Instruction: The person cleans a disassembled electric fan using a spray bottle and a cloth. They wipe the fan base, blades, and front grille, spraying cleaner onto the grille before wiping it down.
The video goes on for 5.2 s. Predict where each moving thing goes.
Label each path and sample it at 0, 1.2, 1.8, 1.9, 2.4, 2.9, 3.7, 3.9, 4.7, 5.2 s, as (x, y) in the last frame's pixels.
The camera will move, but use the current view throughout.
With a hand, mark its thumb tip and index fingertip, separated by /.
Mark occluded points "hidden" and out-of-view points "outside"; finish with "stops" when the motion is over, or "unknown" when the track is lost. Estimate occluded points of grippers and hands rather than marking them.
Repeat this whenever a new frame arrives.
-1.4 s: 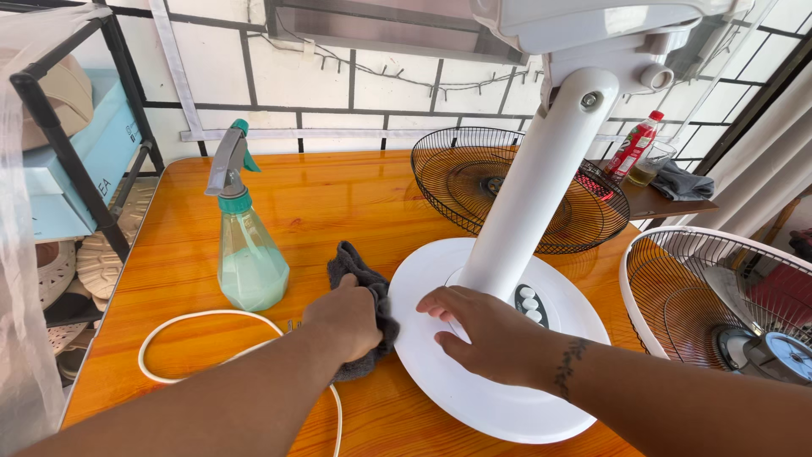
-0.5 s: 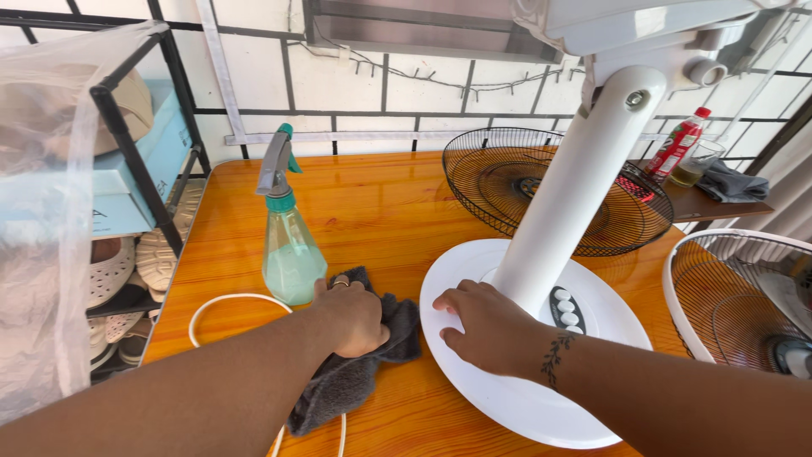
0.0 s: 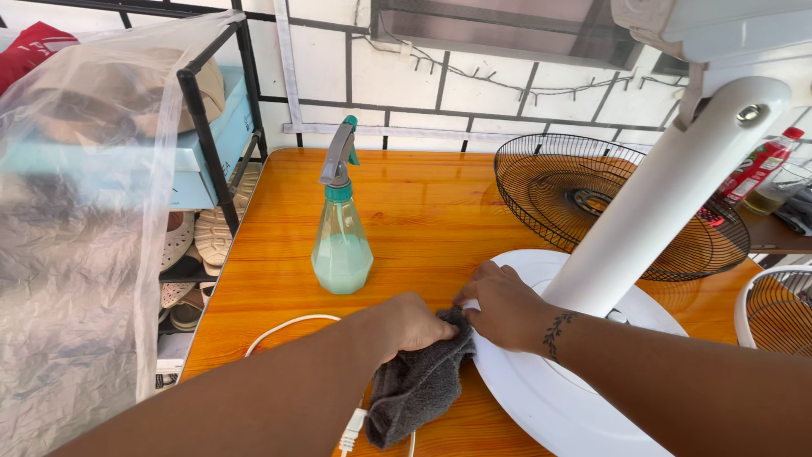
dark gray cloth: (419, 381) (331, 341) (353, 320) (361, 302) (282, 312) (235, 260) (331, 301) (328, 289) (341, 278) (502, 223)
white power cord with plug: (298, 320) (434, 199) (417, 166) (414, 158) (390, 176) (406, 217) (597, 270) (618, 302) (678, 264) (634, 268)
left hand: (457, 334)/(431, 331) (339, 265)/(371, 292) (348, 239)/(372, 248) (349, 224)/(376, 235) (285, 228)/(305, 243) (234, 168)/(266, 181) (381, 230)/(381, 258) (384, 214)/(382, 239) (403, 206)/(395, 239) (528, 107)/(547, 138)
right hand: (469, 319)/(461, 306) (469, 186)/(449, 194) (402, 202)/(411, 216) (372, 188)/(391, 244) (411, 150)/(370, 160) (455, 241)/(430, 294) (636, 245)/(614, 273) (658, 297)/(650, 307) (736, 244)/(724, 274) (628, 205)/(575, 181)

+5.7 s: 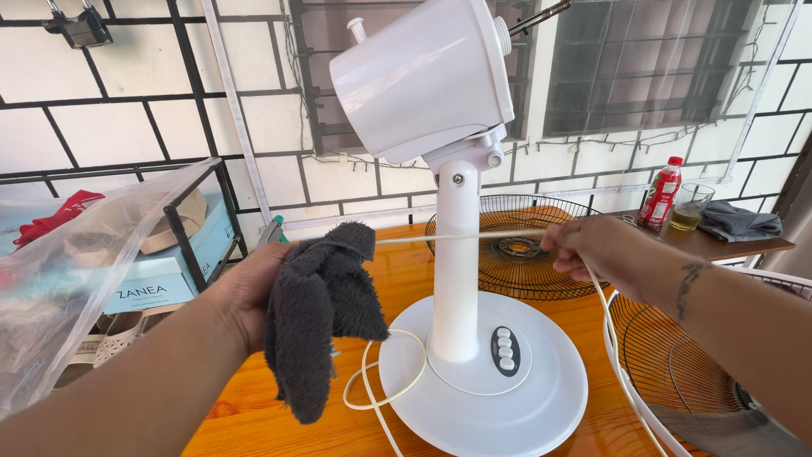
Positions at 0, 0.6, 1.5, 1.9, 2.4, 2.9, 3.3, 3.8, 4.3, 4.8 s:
dark gray cloth: (320, 311) (432, 329) (421, 333) (431, 353) (337, 373) (266, 411) (269, 400) (259, 388) (345, 344) (483, 365)
white power cord with plug: (488, 235) (585, 405) (436, 269) (446, 319) (437, 364) (399, 382) (368, 234) (410, 330) stops
left hand: (322, 245)/(331, 259) (412, 281)/(441, 286) (397, 255)/(427, 279) (417, 266)/(436, 296) (356, 307)/(364, 340) (282, 355)/(295, 382) (300, 341)/(306, 366) (284, 362)/(279, 363) (327, 282)/(362, 295) (487, 306)/(505, 330)
right hand: (555, 228)/(547, 251) (441, 312)/(429, 311) (464, 287)/(443, 277) (452, 308)/(444, 293) (552, 385)/(561, 380) (573, 412)/(588, 414) (406, 283)/(401, 299) (407, 428)/(429, 423) (410, 331)/(400, 360) (624, 357)/(637, 384)

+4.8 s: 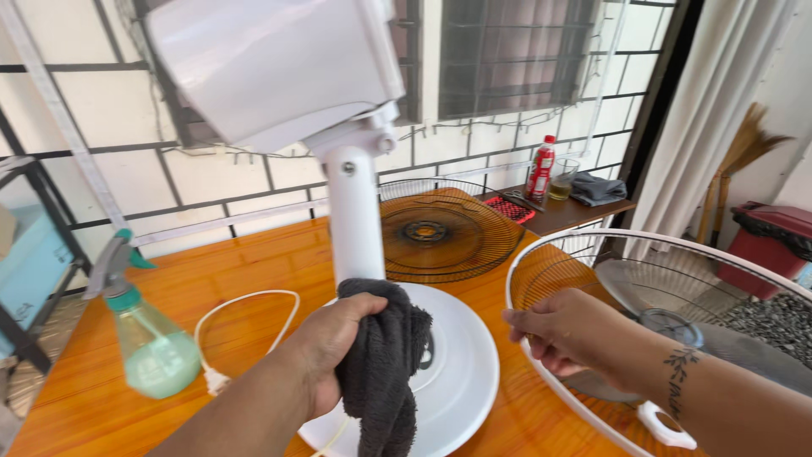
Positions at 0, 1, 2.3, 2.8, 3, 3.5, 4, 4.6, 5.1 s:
dark gray cloth: (383, 362) (567, 323) (494, 295) (467, 313) (492, 343) (442, 311) (440, 383) (342, 441) (356, 429)
white plastic ring nut: (665, 425) hidden hidden (487, 240) (476, 245) (497, 242) (491, 316) (430, 350) (398, 369)
left hand: (383, 300)/(403, 322) (586, 309)/(563, 312) (507, 264)/(487, 225) (452, 263)/(441, 254) (473, 268)/(518, 286) (405, 233)/(440, 261) (443, 260)/(434, 284) (351, 377)/(354, 414) (372, 387)/(379, 397)
right hand: (512, 328)/(524, 350) (564, 277)/(543, 304) (471, 250)/(441, 259) (478, 231)/(440, 253) (478, 240)/(436, 236) (507, 224)/(467, 226) (457, 268)/(423, 296) (439, 340)/(444, 347) (445, 353)/(440, 349)

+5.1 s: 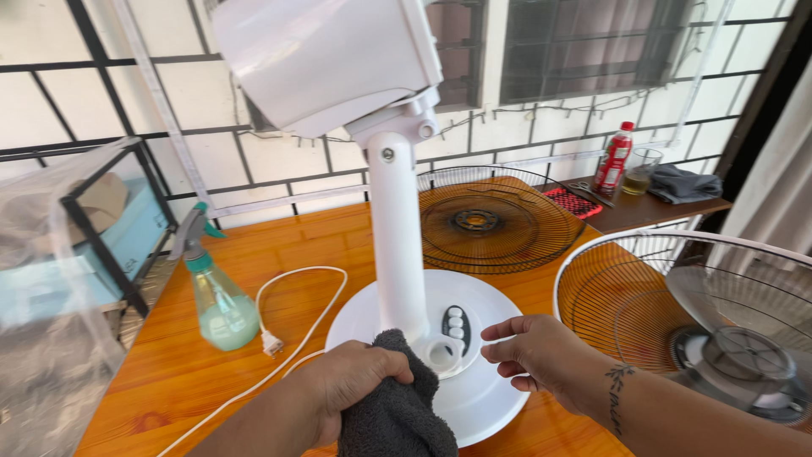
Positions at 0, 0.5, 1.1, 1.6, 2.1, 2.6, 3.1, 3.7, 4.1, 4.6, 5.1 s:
dark gray cloth: (396, 406) (537, 364) (527, 393) (574, 366) (575, 360) (560, 302) (565, 297) (574, 288) (529, 369) (526, 337) (560, 316)
smoky gray blade cap knob: hidden outside outside (695, 326) (671, 323) (643, 319) (607, 315) (619, 308) (615, 290) (637, 310) hidden
left hand: (414, 370)/(421, 381) (518, 286)/(539, 305) (532, 318)/(539, 350) (545, 272)/(557, 299) (563, 265)/(536, 262) (571, 300)/(563, 276) (547, 325)/(555, 312) (569, 302)/(575, 282) (555, 283)/(559, 308) (491, 241)/(521, 258) (581, 320)/(553, 272)
right hand: (492, 348)/(488, 343) (721, 330)/(720, 324) (732, 404)/(753, 397) (684, 306)/(685, 344) (563, 268)/(572, 304) (565, 262)/(570, 290) (570, 286)/(587, 310) (566, 288)/(580, 307) (576, 253)/(550, 291) (573, 271)/(555, 282) (580, 279)/(547, 288)

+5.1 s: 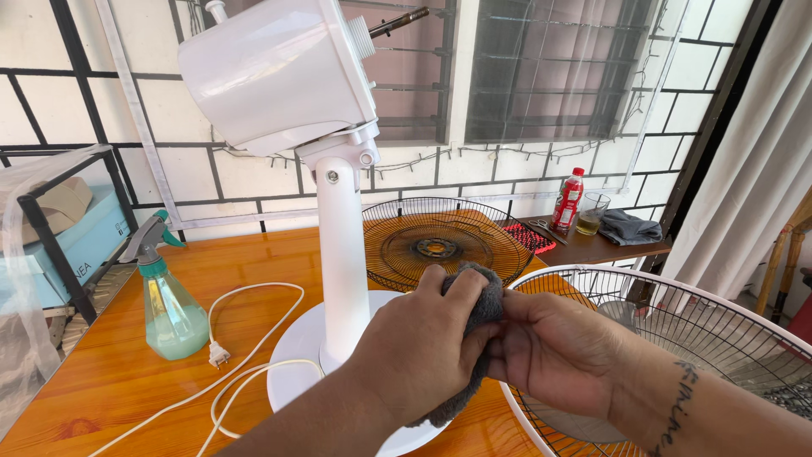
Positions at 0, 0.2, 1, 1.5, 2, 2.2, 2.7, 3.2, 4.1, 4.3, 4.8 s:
dark gray cloth: (472, 330) (454, 364) (428, 303) (316, 353) (269, 366) (278, 381) (295, 362) (247, 369) (414, 354) (431, 376) (423, 404)
white fan stand with motor: (343, 231) (343, 231) (343, 231) (343, 231) (343, 231) (343, 231) (323, 234) (277, 240) (284, 233) stops
smoky gray blade cap knob: hidden hidden hidden (409, 338) (395, 339) (340, 352) stops
translucent three-blade fan propeller: (628, 328) (628, 328) (628, 328) (628, 328) (628, 328) (628, 328) (628, 328) (628, 328) (628, 328) (737, 370) (775, 320)
left hand: (488, 334)/(470, 290) (481, 282)/(448, 284) (456, 293)/(456, 267) (312, 290)/(309, 305) (281, 313)/(269, 312) (312, 316)/(320, 303) (351, 307)/(323, 297) (296, 314)/(272, 298) (414, 292)/(414, 314) (409, 314)/(415, 330) (412, 349)/(408, 366)
right hand: (496, 298)/(466, 305) (486, 289)/(456, 299) (465, 282)/(439, 297) (449, 325)/(432, 341) (433, 340)/(435, 346) (451, 341)/(462, 344) (455, 377)/(459, 374) (397, 389)/(399, 393) (645, 360)/(681, 377) (638, 389)/(677, 390) (632, 334)/(672, 351)

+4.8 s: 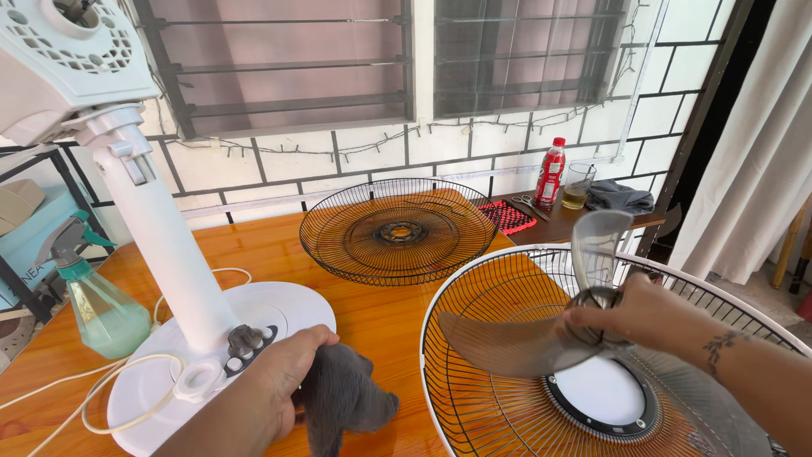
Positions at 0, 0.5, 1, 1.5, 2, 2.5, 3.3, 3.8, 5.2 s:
dark gray cloth: (340, 396) (370, 442) stops
translucent three-blade fan propeller: (599, 317) (575, 259) (395, 291) (345, 328) (390, 336) (333, 305) (376, 299) (455, 314) hidden
left hand: (332, 340)/(332, 357) (409, 331)/(403, 336) (408, 284)/(418, 298) (300, 292)/(317, 293) (215, 239)/(233, 242) (330, 285)/(333, 281) (260, 306)/(254, 320) (249, 267)/(284, 282) outside
right hand: (574, 319)/(621, 336) (553, 237)/(594, 291) (409, 242)/(495, 278) (379, 273)/(500, 289) (418, 299)/(533, 289) (375, 320)/(494, 250) (410, 304)/(525, 230) (462, 299)/(607, 258) outside

